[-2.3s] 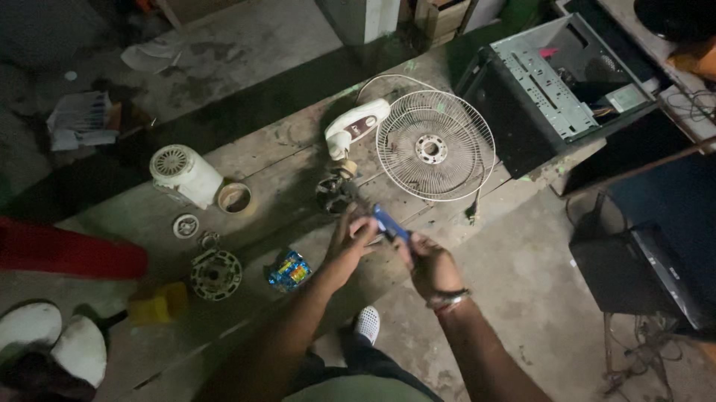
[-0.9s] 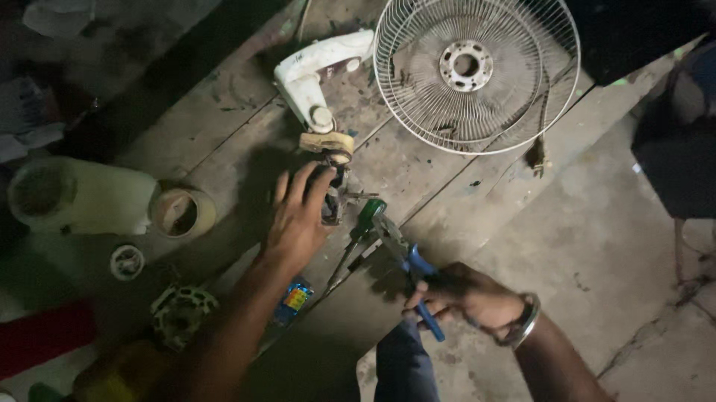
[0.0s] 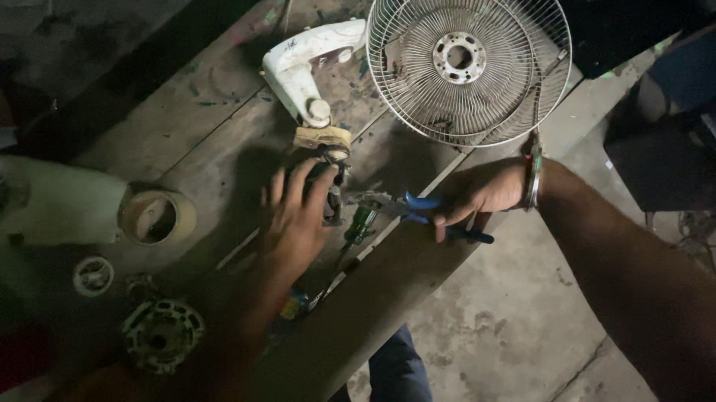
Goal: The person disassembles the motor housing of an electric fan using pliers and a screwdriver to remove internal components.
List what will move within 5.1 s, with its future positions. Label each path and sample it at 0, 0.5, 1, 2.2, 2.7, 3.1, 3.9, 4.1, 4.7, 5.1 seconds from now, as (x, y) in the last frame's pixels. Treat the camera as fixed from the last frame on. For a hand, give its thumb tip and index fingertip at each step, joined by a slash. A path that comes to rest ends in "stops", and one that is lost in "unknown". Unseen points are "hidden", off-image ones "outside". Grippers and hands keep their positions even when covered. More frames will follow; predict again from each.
blue-handled pliers: (407, 205) (402, 208) (397, 204) (398, 202) (398, 205) (397, 205) (398, 201) (389, 206) stops
fan motor with white stand: (330, 179) (324, 181) (322, 181) (319, 180) (317, 179) (318, 179) (296, 176) (293, 175) (295, 173) (283, 175)
left hand: (331, 229)/(330, 169) (327, 231)/(329, 169) (330, 225)/(329, 169) (330, 221)/(328, 168) (336, 217)/(325, 169) (336, 213)/(326, 169) (317, 221)/(312, 170) (315, 222)/(311, 172) (319, 220)/(312, 171) (315, 216)/(305, 175)
right hand: (436, 223)/(441, 240) (430, 219)/(438, 236) (415, 216)/(451, 224) (413, 213)/(443, 230) (421, 214)/(443, 227) (420, 222)/(447, 228) (427, 220)/(443, 231) (420, 222)/(430, 238) (411, 211)/(437, 225) (407, 222)/(425, 226)

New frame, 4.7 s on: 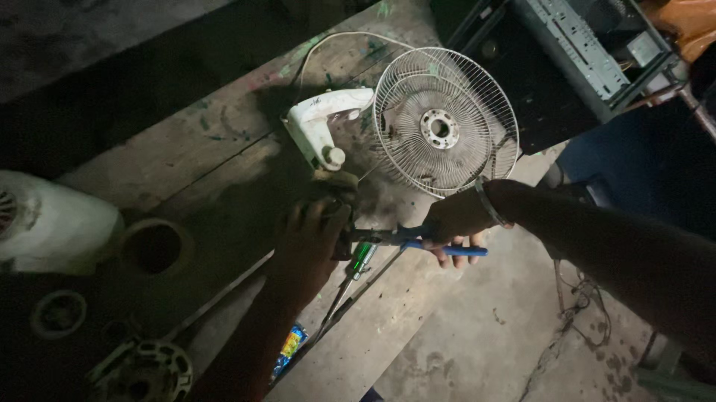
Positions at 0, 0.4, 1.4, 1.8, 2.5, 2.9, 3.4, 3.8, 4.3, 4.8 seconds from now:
blue-handled pliers: (403, 238) (400, 241) (399, 245) (396, 249) (398, 244) (397, 238) (416, 265) (387, 314) (405, 300) (406, 272)
fan motor with white stand: (340, 209) (337, 211) (335, 212) (332, 215) (331, 214) (330, 207) (341, 214) (343, 222) stops
left hand: (338, 252)/(344, 207) (340, 249)/(343, 211) (327, 260)/(341, 214) (321, 268)/(344, 217) (318, 252)/(338, 213) (333, 240)/(337, 214) (337, 257)/(344, 206) (348, 259)/(343, 203) (333, 248)/(358, 218) (339, 249)/(357, 216)
right hand: (426, 245)/(446, 258) (420, 255)/(433, 258) (428, 267)/(429, 266) (427, 269)/(429, 270) (432, 250)/(419, 233) (434, 254)/(422, 230) (434, 287)/(437, 278) (393, 354)/(373, 336) (416, 318)/(410, 334) (432, 291)/(436, 293)

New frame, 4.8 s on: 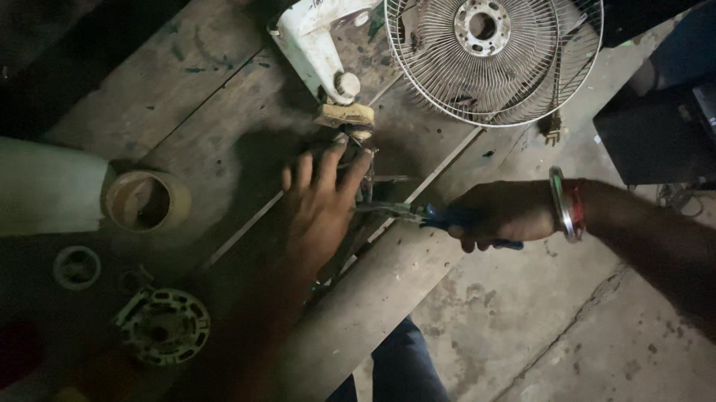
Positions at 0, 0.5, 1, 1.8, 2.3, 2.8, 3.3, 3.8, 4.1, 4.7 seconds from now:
blue-handled pliers: (427, 218) (432, 209) (431, 218) (424, 224) (423, 221) (419, 223) (424, 213) (439, 237) (430, 238) (428, 217)
fan motor with white stand: (356, 163) (354, 156) (347, 157) (345, 157) (342, 154) (343, 156) (351, 157) stops
right hand: (458, 242)/(463, 243) (458, 232)/(473, 231) (451, 230)/(448, 236) (439, 244)/(449, 254) (440, 243)/(452, 249) (453, 239)/(441, 237) (456, 228)/(439, 201) (446, 258)/(443, 261) (450, 258)/(435, 259) (450, 245)/(439, 242)

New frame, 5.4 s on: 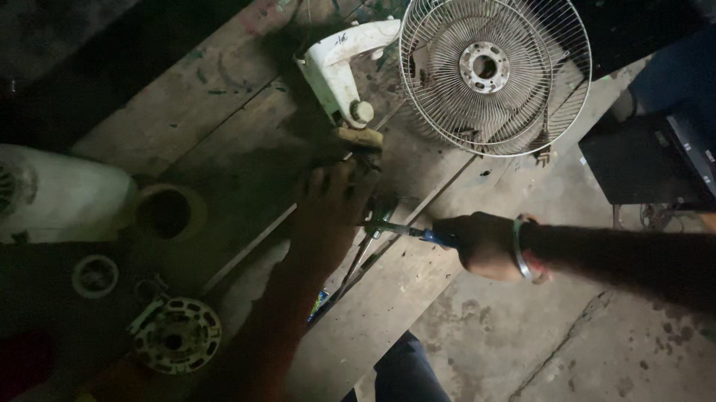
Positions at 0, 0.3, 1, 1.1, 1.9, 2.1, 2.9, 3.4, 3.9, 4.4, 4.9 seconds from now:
blue-handled pliers: (425, 236) (425, 235) (438, 263) (437, 268) (428, 238) (425, 239) (426, 243) (421, 276) (399, 276) (385, 233) (385, 217)
fan motor with white stand: (360, 176) (360, 174) (364, 176) (364, 177) (359, 181) (358, 179) (355, 172) (347, 176) (330, 168) (343, 176) (345, 181)
left hand: (362, 200)/(373, 172) (362, 203)/(372, 176) (360, 218)/(371, 168) (363, 221)/(372, 167) (365, 214)/(367, 172) (361, 207)/(366, 175) (352, 207)/(362, 170) (360, 206)/(343, 149) (359, 205)/(313, 152) (366, 212)/(328, 164) (361, 229)/(325, 175)
right hand: (474, 249)/(441, 239) (470, 254)/(439, 236) (453, 283)/(434, 278) (450, 281)/(426, 281) (474, 269)/(445, 266) (465, 268)/(444, 267) (445, 262)/(431, 265) (429, 314)/(411, 290) (417, 328)/(389, 301) (403, 288)/(360, 252) (396, 272)/(345, 233)

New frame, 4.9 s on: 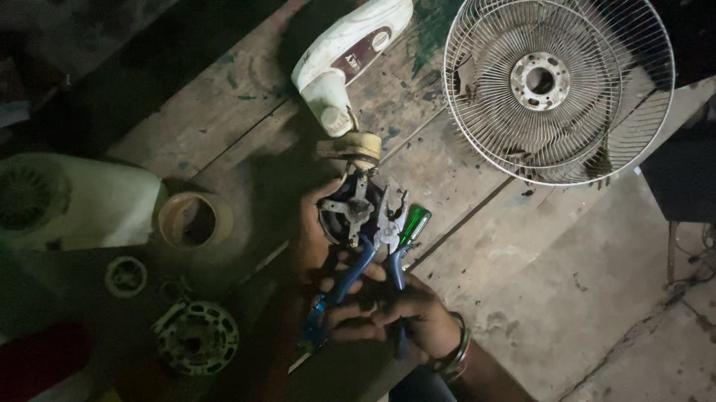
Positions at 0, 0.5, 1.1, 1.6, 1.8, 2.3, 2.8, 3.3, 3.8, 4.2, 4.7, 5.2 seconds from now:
blue-handled pliers: (384, 250) (384, 249) (389, 248) (384, 256) (382, 254) (388, 251) (391, 252) (386, 255) (390, 254) (385, 265) (399, 257) (400, 260)
left hand: (364, 253)/(332, 191) (366, 244)/(334, 190) (375, 256)/(343, 188) (370, 249)/(340, 188) (364, 236)/(336, 187) (372, 258)/(336, 189) (379, 244)/(340, 184) (369, 245)/(333, 186) (375, 253)/(336, 183) (369, 249)/(332, 186) (366, 253)/(331, 193) (356, 241)/(332, 189)
right hand: (386, 316)/(341, 262) (387, 319)/(345, 261) (386, 302)/(360, 293) (391, 286)/(352, 289) (382, 286)/(338, 278) (392, 305)/(346, 259) (400, 310)/(363, 283) (401, 315)/(352, 291) (407, 312)/(357, 289) (393, 343)/(380, 328) (425, 308)/(401, 317) (469, 283)/(430, 299)

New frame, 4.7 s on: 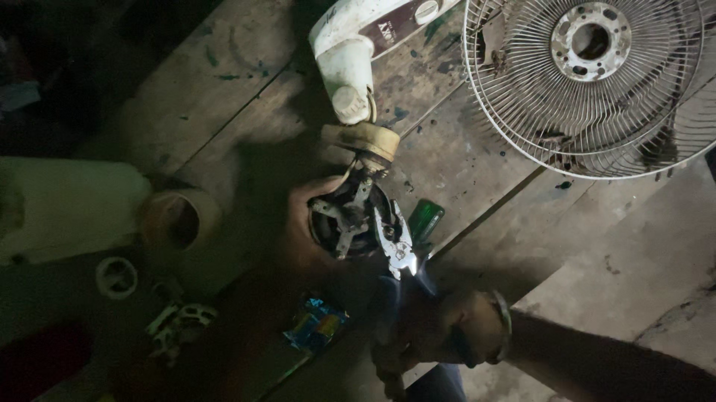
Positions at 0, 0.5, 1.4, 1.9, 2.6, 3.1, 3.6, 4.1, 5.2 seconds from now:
blue-handled pliers: (404, 271) (407, 270) (393, 305) (423, 294) (442, 281) (474, 304) (481, 304) (465, 306) (449, 268)
fan motor with white stand: (350, 205) (345, 199) (354, 196) (346, 198) (366, 206) (373, 200) (376, 199) (379, 204) (371, 200)
left hand: (369, 256)/(330, 186) (357, 244)/(332, 182) (379, 244)/(335, 173) (380, 237)/(323, 177) (385, 235)/(371, 177) (378, 220)/(370, 182) (370, 202)/(371, 171) (389, 213)/(369, 178) (374, 216)/(364, 190)
right hand: (431, 336)/(401, 345) (487, 307)/(439, 319) (399, 395)/(355, 330) (403, 357)/(390, 320) (449, 339)/(433, 306) (473, 367)/(457, 327) (478, 363)/(465, 316) (460, 370)/(454, 338) (436, 328)/(431, 287)

